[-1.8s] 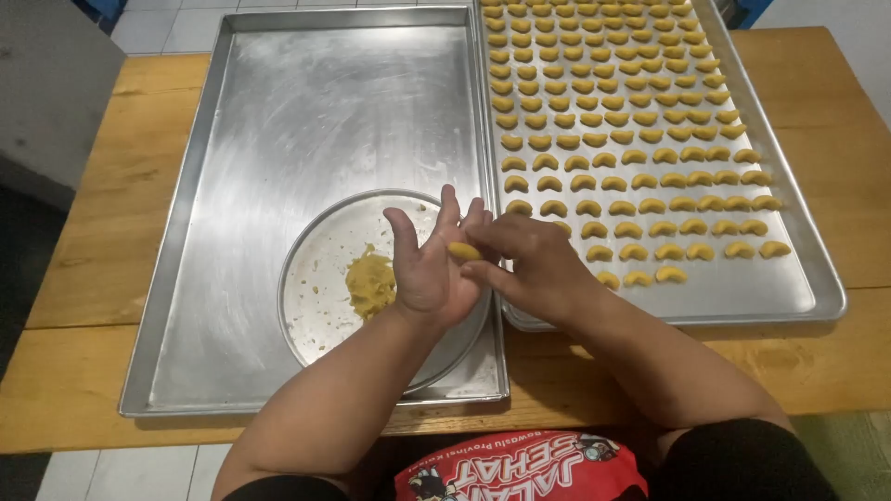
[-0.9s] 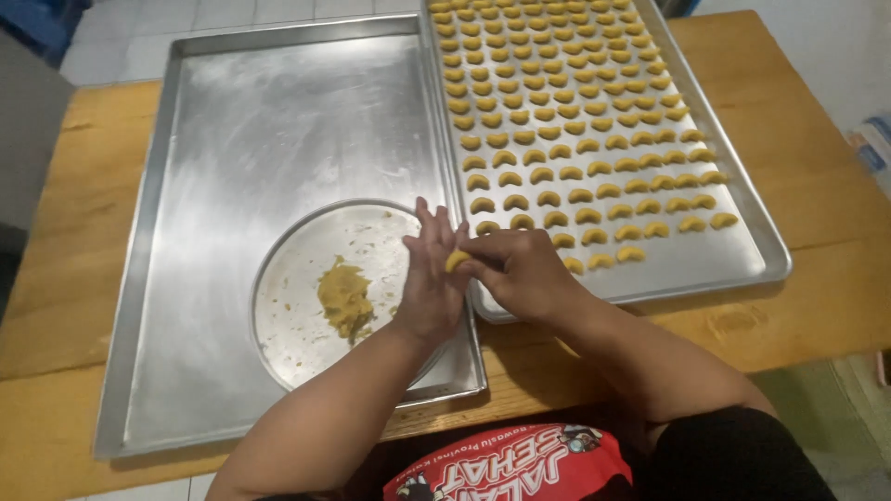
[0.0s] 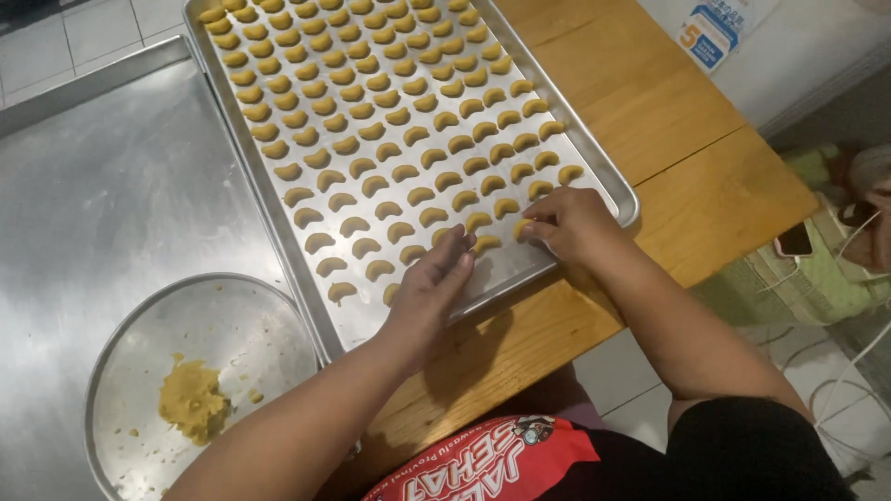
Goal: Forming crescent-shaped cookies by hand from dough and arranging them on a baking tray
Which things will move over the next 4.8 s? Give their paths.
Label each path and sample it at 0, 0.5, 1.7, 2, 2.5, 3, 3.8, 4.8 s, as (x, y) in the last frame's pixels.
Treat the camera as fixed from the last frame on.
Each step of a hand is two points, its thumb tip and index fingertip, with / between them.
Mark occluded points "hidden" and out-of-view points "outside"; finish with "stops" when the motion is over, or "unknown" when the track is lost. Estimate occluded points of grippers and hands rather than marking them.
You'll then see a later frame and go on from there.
yellow crescent dough piece: hidden hidden hidden hidden hidden (186, 374) (159, 380) (153, 381)
left hand: (469, 252)/(461, 226) (478, 245)/(475, 222) (83, 345)/(117, 309) (93, 337)/(129, 305) (124, 329)/(160, 302) (97, 341)/(208, 297) (19, 377)/(140, 292) (20, 379)/(128, 290)
right hand: (523, 230)/(522, 216) (525, 224)/(520, 215) (299, 365)/(283, 350) (241, 403)/(206, 394) (246, 397)/(248, 394) (194, 373)/(176, 365) (276, 394)/(260, 385) (193, 390)/(176, 400)

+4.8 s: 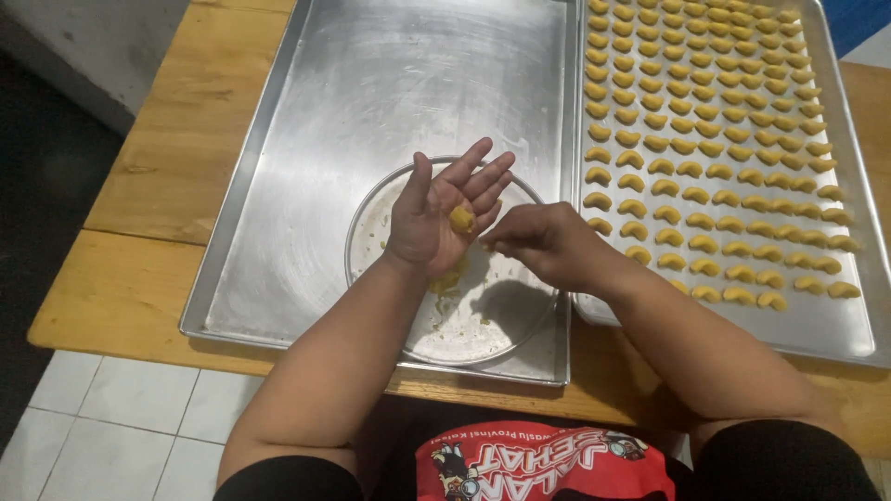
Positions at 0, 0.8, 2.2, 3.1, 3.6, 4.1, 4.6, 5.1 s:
left hand: (409, 153)/(488, 141) (474, 175)/(537, 156) (565, 192)/(669, 217) (540, 171)/(695, 190) (596, 304)/(653, 175) (565, 193)/(669, 225) (559, 190)/(677, 225) (574, 186)/(669, 217)
right hand: (496, 245)/(481, 244) (512, 277)/(527, 179) (559, 298)/(640, 185) (605, 255)/(672, 142) (566, 311)/(626, 188) (537, 351)/(594, 213) (545, 371)/(583, 239) (544, 368)/(579, 235)

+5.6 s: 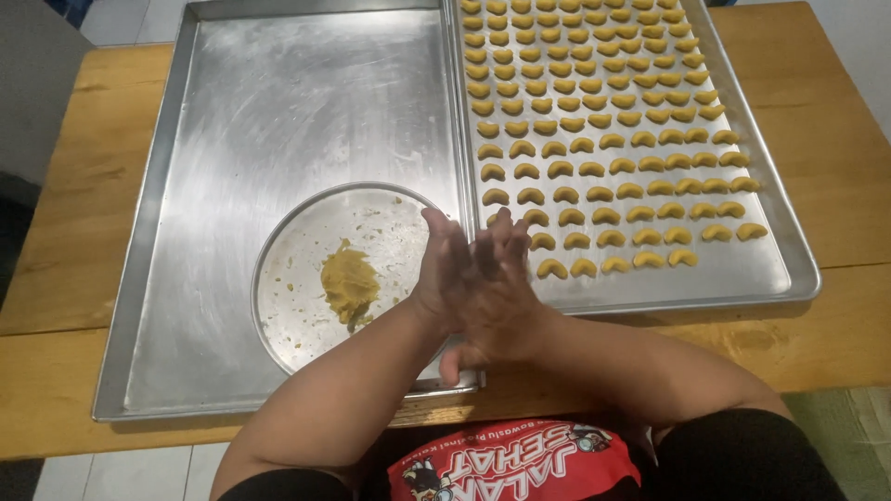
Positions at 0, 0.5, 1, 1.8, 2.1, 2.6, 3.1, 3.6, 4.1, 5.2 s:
yellow crescent dough piece: hidden hidden hidden (476, 261) (468, 257) (484, 262) (502, 258) (511, 265) stops
left hand: (416, 220)/(525, 221) (414, 210)/(506, 202) (405, 233)/(526, 208) (401, 212)/(512, 200) (384, 208)/(482, 186) (439, 212)/(479, 172) (459, 231)/(464, 185) (420, 204)/(437, 178) (435, 200)/(452, 179) (312, 188)/(350, 183)
right hand: (443, 386)/(440, 248) (443, 350)/(467, 218) (449, 327)/(482, 195) (517, 246)/(523, 147) (477, 283)/(474, 253) (487, 273)/(483, 260) (507, 259)/(502, 252) (514, 265)/(515, 257) (522, 274)/(522, 258) (375, 311)/(354, 284)

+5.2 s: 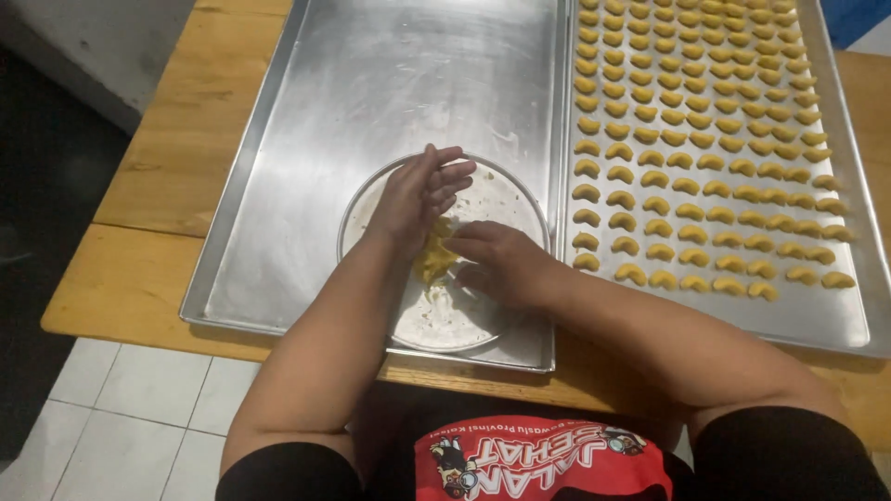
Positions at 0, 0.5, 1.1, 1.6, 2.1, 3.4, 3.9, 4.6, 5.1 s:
yellow crescent dough piece: hidden hidden (476, 224) (431, 192) (427, 191) hidden hidden hidden hidden
left hand: (431, 143)/(456, 147) (441, 146)/(458, 152) (452, 158)/(506, 188) (410, 138)/(453, 141) (383, 131)/(460, 137) (464, 173)/(569, 174) (571, 188)/(633, 131) (536, 168)/(643, 147) (511, 191)/(600, 180)
right hand: (455, 276)/(442, 245) (454, 282)/(439, 270) (478, 232)/(473, 211) (487, 231)/(477, 220) (451, 263)/(454, 264) (494, 220)/(530, 134) (552, 269)/(598, 149) (570, 219)/(634, 150) (566, 254)/(652, 144)

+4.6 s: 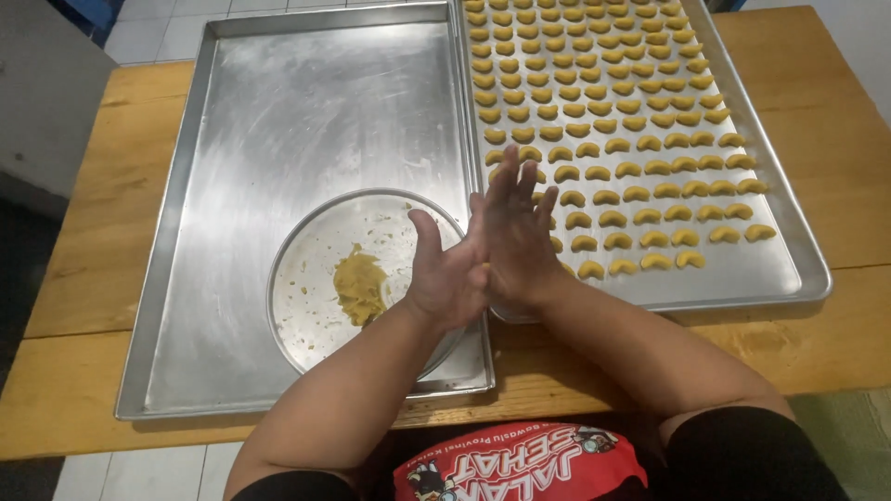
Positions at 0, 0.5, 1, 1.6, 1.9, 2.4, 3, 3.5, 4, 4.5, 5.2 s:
left hand: (407, 209)/(512, 164) (398, 233)/(496, 198) (407, 235)/(498, 191) (409, 226)/(502, 207) (410, 221)/(503, 213) (431, 317)/(505, 182) (415, 225)/(501, 216) (410, 305)/(487, 189) (415, 220)/(503, 216) (417, 221)/(515, 172) (407, 226)/(518, 199)
right hand: (464, 246)/(508, 167) (464, 282)/(517, 160) (459, 299)/(514, 170) (436, 390)/(443, 248) (461, 317)/(502, 177) (466, 295)/(509, 176) (435, 387)/(453, 238) (428, 382)/(451, 237) (444, 374)/(458, 237) (439, 373)/(458, 233) (459, 297)/(499, 173)

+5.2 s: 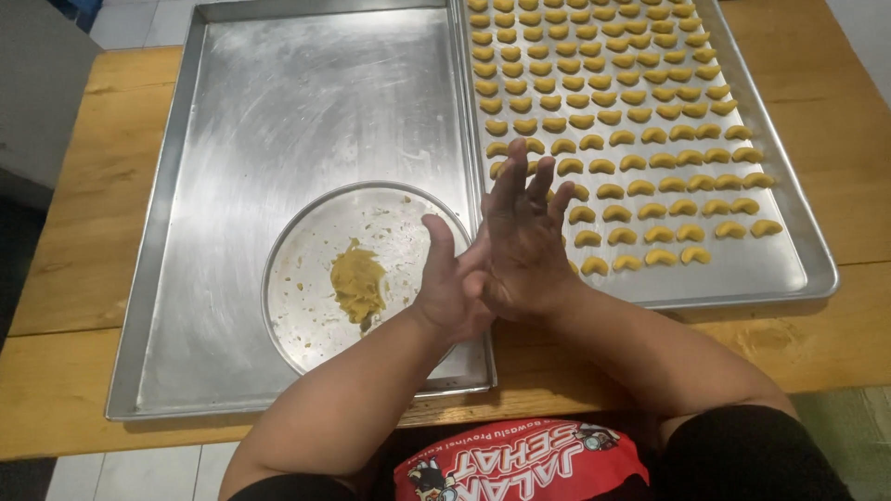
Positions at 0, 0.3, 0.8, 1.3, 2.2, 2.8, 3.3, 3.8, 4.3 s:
yellow crescent dough piece: hidden hidden (485, 269) hidden hidden (482, 274) (472, 263) (456, 252) (467, 241)
left hand: (408, 221)/(523, 194) (422, 210)/(506, 205) (398, 216)/(505, 190) (405, 245)/(503, 184) (414, 271)/(497, 170) (410, 226)/(490, 176) (385, 211)/(487, 178) (360, 213)/(424, 174) (426, 211)/(462, 175)
right hand: (461, 295)/(503, 167) (438, 367)/(451, 229) (506, 254)/(513, 140) (471, 274)/(520, 147) (452, 243)/(524, 151) (464, 300)/(508, 170) (487, 240)/(493, 159) (462, 266)/(453, 242) (470, 252)/(469, 235)

